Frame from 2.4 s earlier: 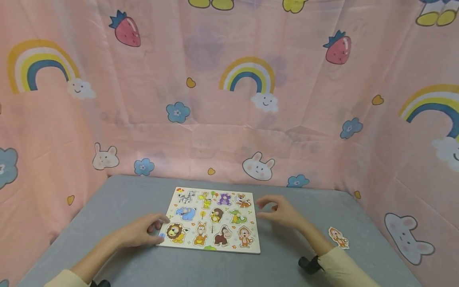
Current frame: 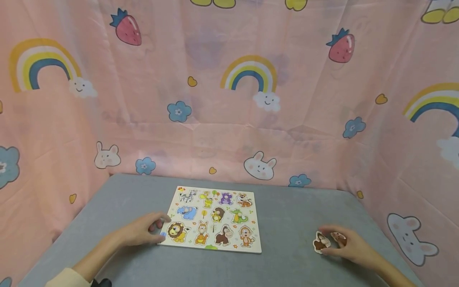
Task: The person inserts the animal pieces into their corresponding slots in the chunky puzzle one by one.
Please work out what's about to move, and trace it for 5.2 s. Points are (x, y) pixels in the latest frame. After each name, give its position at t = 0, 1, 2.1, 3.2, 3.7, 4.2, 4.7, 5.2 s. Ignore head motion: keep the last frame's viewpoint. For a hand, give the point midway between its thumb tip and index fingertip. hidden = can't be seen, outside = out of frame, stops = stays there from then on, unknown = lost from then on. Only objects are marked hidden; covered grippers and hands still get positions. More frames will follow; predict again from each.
dark brown gorilla puzzle piece: (321, 243) (321, 244) (321, 243) (287, 223) (272, 215) (257, 212) (243, 210) (234, 212)
right hand: (326, 237) (325, 240) (326, 240) (293, 221) (278, 213) (263, 209) (249, 208) (240, 210)

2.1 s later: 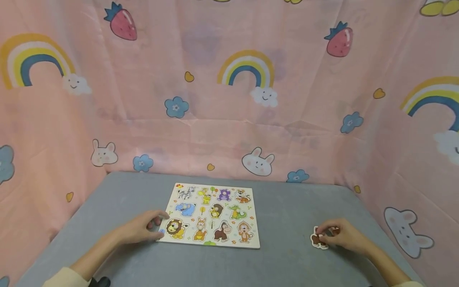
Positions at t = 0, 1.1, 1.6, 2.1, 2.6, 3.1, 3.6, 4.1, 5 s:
dark brown gorilla puzzle piece: (319, 238) (285, 219) (270, 211) (255, 208) (242, 207) (232, 209) (224, 216) (221, 221) (221, 233)
right hand: (323, 234) (291, 216) (277, 209) (261, 205) (248, 205) (238, 206) (231, 212) (228, 216) (228, 229)

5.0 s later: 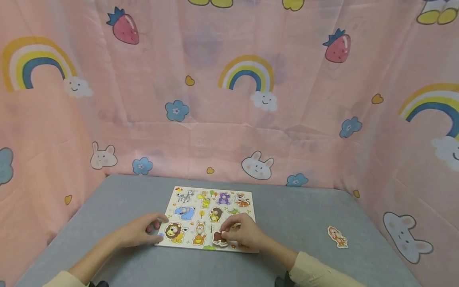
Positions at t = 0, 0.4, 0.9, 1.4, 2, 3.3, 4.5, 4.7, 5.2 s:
right hand: (228, 232) (228, 233) (228, 233) (227, 233) (228, 233) (228, 229) (284, 197) (297, 193) (329, 195)

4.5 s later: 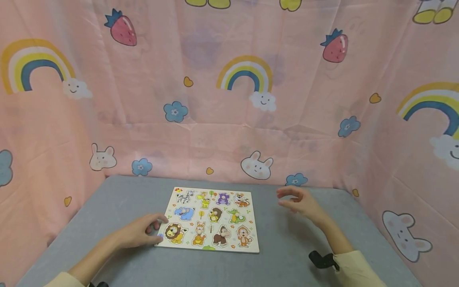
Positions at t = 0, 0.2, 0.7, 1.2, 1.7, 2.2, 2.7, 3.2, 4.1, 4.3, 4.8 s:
orange monkey puzzle piece: (336, 236) (336, 236) (336, 236) (336, 236) (336, 236) (336, 236) (336, 236) (337, 236) (332, 226) (330, 226) (319, 221)
right hand: (283, 196) (297, 193) (328, 195) (335, 208) (342, 224) (342, 229) (340, 232) (340, 233) (335, 222) (333, 221) (324, 217)

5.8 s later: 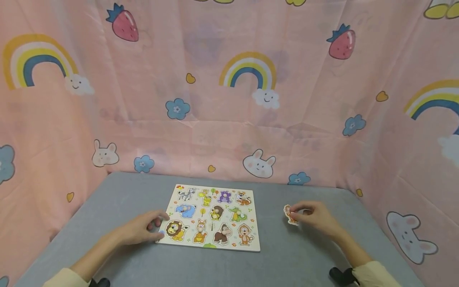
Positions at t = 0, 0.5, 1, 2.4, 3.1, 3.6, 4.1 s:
orange monkey puzzle piece: (291, 215) (274, 215) (261, 217) (246, 232) stops
right hand: (296, 212) (278, 213) (266, 215) (250, 229) (249, 230) (248, 234) (248, 234)

